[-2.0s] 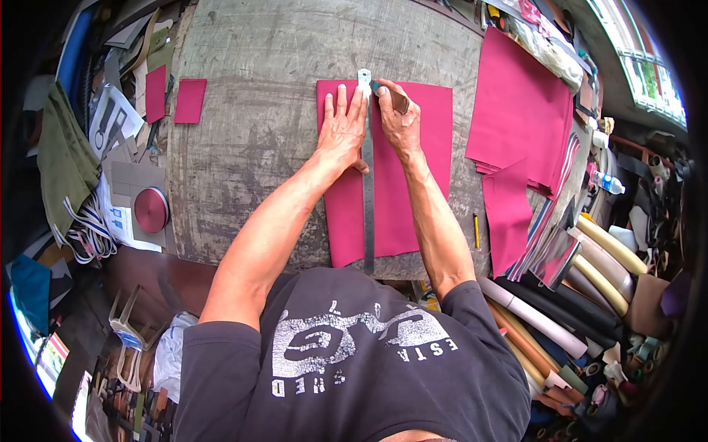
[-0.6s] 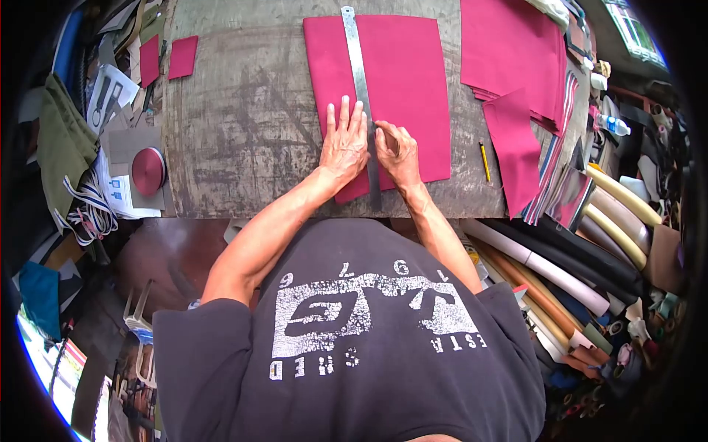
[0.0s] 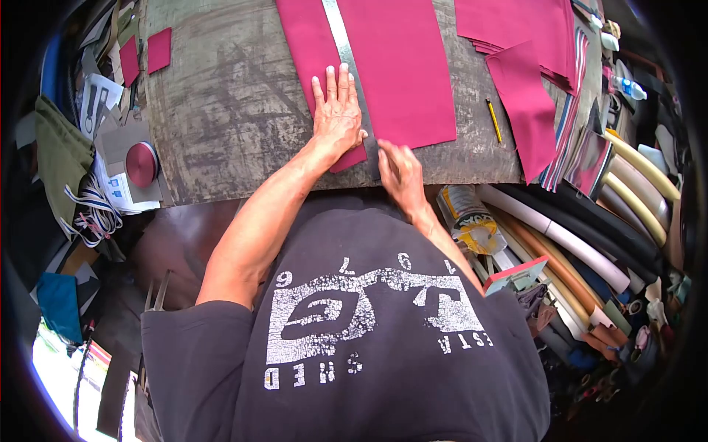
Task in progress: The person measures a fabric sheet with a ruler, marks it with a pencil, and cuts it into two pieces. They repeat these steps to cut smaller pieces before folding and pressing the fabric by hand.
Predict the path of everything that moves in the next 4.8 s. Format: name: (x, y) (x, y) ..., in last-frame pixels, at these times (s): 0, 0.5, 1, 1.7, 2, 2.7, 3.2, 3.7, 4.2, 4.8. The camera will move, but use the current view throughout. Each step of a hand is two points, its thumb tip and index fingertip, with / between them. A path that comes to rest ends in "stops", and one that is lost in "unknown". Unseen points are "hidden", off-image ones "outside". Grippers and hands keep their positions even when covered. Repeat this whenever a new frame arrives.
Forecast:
steel ruler: (353, 73) (348, 64) (345, 58) (342, 48) (345, 53) (350, 64) (353, 74) (350, 65) (346, 57) (344, 52)
cutting knife with brown handle and teal tip: (384, 92) (400, 89) outside outside outside (372, 93) (386, 134) (398, 173) outside outside
folded magenta fabric sheet: (381, 69) (373, 57) (367, 51) (358, 42) (360, 49) (367, 59) (375, 76) (373, 61) (366, 54) (363, 48)
left hand: (363, 134)/(348, 78) (350, 97)/(343, 57) unknown
right hand: (383, 155)/(383, 142) (402, 92)/(401, 79) outside outside outside (364, 87)/(363, 75) (374, 121)/(373, 109) (389, 170)/(389, 158) outside outside

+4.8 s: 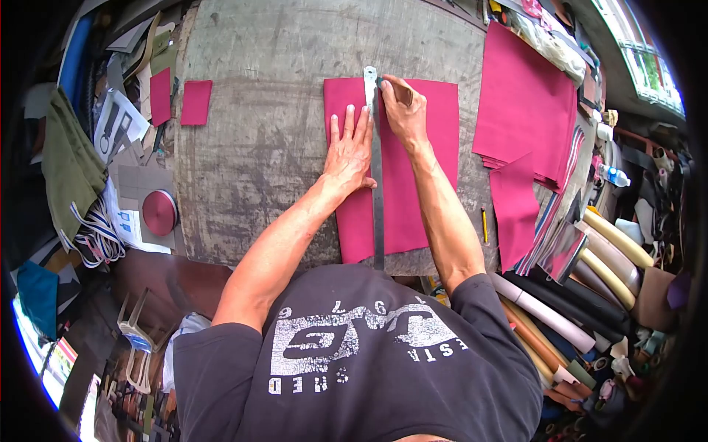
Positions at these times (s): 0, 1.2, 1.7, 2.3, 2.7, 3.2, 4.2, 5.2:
steel ruler: (377, 167) (376, 165) (383, 168) (475, 204) stops
cutting knife with brown handle and teal tip: (396, 93) hidden hidden hidden (341, 220) (350, 217) (368, 212) hidden
folded magenta fabric sheet: (395, 168) (407, 189) (407, 189) (420, 176) (420, 177) (420, 177) (420, 177) (415, 167)
magenta fabric panel: hidden hidden hidden (297, 180) (306, 192) (299, 208) (311, 161) (314, 173)
left hand: (371, 186)/(370, 119) (350, 207)/(337, 177) (346, 216)/(331, 190) (274, 214)/(272, 205) (278, 217)/(285, 210) (277, 218)/(289, 210) (279, 215)/(267, 201) (338, 239)/(333, 219)
right hand: (385, 84)/(385, 78) (377, 243)/(387, 237) (398, 243)/(403, 242) (450, 246)/(459, 241) (327, 227)/(333, 213) (263, 223)/(255, 197) (358, 227)/(374, 197) (442, 239)/(456, 234)

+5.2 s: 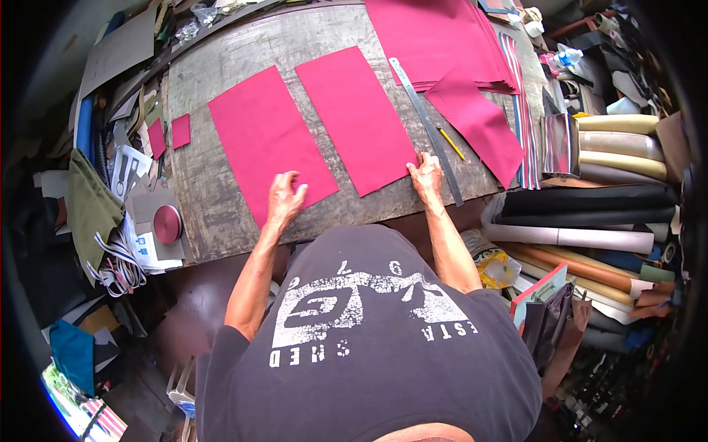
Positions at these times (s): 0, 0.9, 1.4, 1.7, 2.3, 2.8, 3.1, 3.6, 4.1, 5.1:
cutting knife with brown handle and teal tip: hidden (401, 166) (396, 173) (396, 174) (394, 173) (390, 176) (392, 178) (403, 167) (386, 131) (417, 136)
left hand: (305, 187)/(295, 173) (352, 163)/(339, 154) (351, 165)/(353, 167) (352, 165)/(353, 166) (352, 165)/(353, 166) (353, 165)/(353, 165) (375, 143)/(358, 136) (379, 123)/(377, 127) (376, 120)/(376, 126) (379, 126)/(376, 127)
right hand: (408, 165)/(421, 156) (405, 169)/(403, 154) (399, 175)/(398, 160) (400, 175)/(398, 161) (400, 176)/(397, 161) (397, 177)/(394, 163) (397, 180)/(393, 165) (396, 167)/(400, 153) (379, 137)/(384, 124) (403, 144)/(416, 126)

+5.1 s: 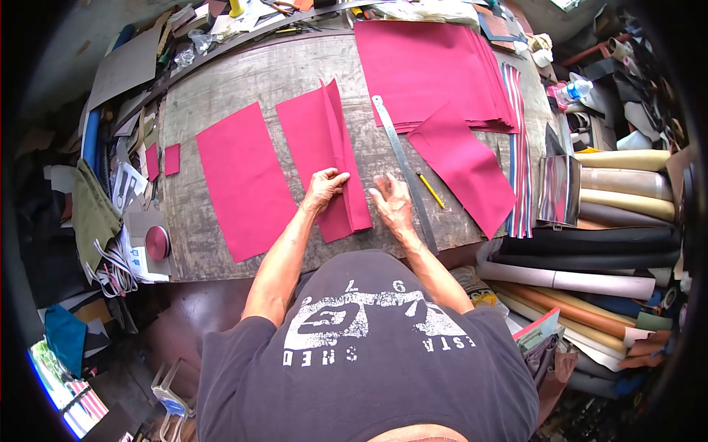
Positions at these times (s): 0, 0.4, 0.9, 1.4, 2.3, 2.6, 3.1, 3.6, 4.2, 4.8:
cutting knife with brown handle and teal tip: (386, 186) (407, 201) stops
folded magenta fabric sheet: (324, 155) (321, 155) (322, 155) (322, 156) (322, 155) (323, 156) (332, 155) (322, 156) (466, 190) (383, 166)
left hand: (348, 174)/(346, 174) (347, 174)/(346, 175) (347, 173)/(346, 173) (347, 173)/(346, 173) (347, 173)/(346, 173) (347, 173)/(346, 174) (340, 166)/(349, 165) (308, 176)/(302, 173) (415, 154)/(414, 145) (323, 129)/(320, 120)
right hand: (372, 193)/(389, 174) (368, 210)/(379, 186) (358, 215)/(367, 189) (357, 218)/(366, 189) (362, 180)/(372, 149) (358, 187)/(362, 156) (365, 192)/(385, 174) (366, 190)/(369, 185) (522, 231)/(522, 228) (452, 213)/(453, 202)

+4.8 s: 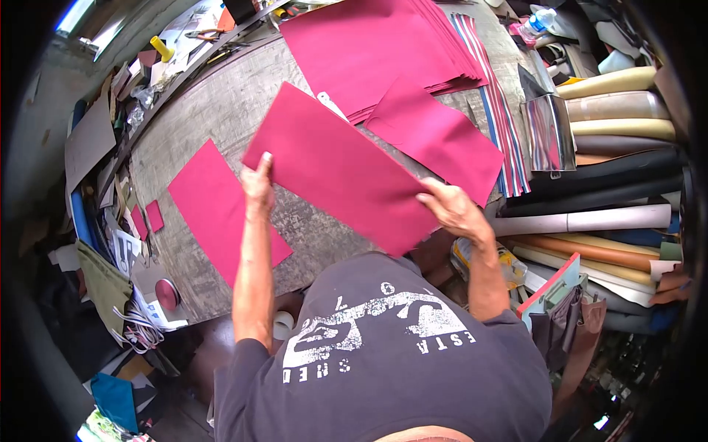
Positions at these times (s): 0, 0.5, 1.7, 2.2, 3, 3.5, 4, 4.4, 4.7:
folded magenta fabric sheet: (341, 168) (300, 169) stops
magenta fabric panel: (219, 210) (219, 210) (219, 210) (219, 210) (219, 210) (214, 230) (233, 241) (241, 229) (221, 220)
magenta fabric offcut: (437, 136) (437, 136) (202, 190) (244, 199) (236, 208) (235, 208) (260, 211) (263, 203) (234, 204)
left hand: (268, 152)/(265, 142) (229, 231)/(215, 227) (173, 260)/(168, 246) (241, 269)/(246, 260) (239, 273)/(244, 266) (222, 255)/(221, 253) (245, 269)/(250, 263) (194, 219)/(195, 213) (186, 215)/(202, 215)
right hand: (422, 201)/(421, 188) (441, 124)/(456, 101) (158, 172)/(153, 151) (256, 234)/(251, 202) (263, 237)/(261, 217) (255, 257)/(267, 239) (284, 247)/(289, 241) (262, 209)/(277, 213) (189, 214)/(201, 194)

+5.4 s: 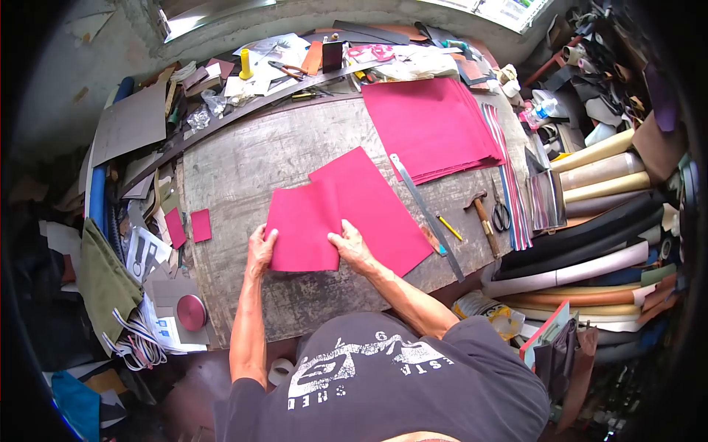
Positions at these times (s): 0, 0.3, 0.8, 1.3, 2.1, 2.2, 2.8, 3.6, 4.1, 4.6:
folded magenta fabric sheet: (375, 211) (375, 211) (375, 211) (360, 220) (313, 252) (311, 253) (310, 251) (317, 251) stops
magenta fabric panel: (302, 230) (373, 140) hidden hidden hidden hidden hidden hidden hidden hidden
magenta fabric offcut: (305, 225) (375, 133) hidden hidden hidden hidden hidden hidden hidden hidden
left hand: (276, 231)/(276, 225) (278, 225)/(267, 216) (316, 180)/(304, 169) (307, 195)/(299, 186) (264, 283)/(247, 274) (262, 280)/(246, 274) (355, 252)/(348, 238) (325, 253)/(312, 230) (325, 257)/(311, 229) unknown
right hand: (329, 236)/(331, 226) (388, 127)/(387, 125) (417, 110)/(420, 106) (409, 268)/(410, 261) (371, 238)/(375, 226) (371, 237)/(375, 225) (357, 229)/(355, 230) (364, 227)/(371, 229) (363, 227)/(371, 229) (370, 234)/(377, 231)

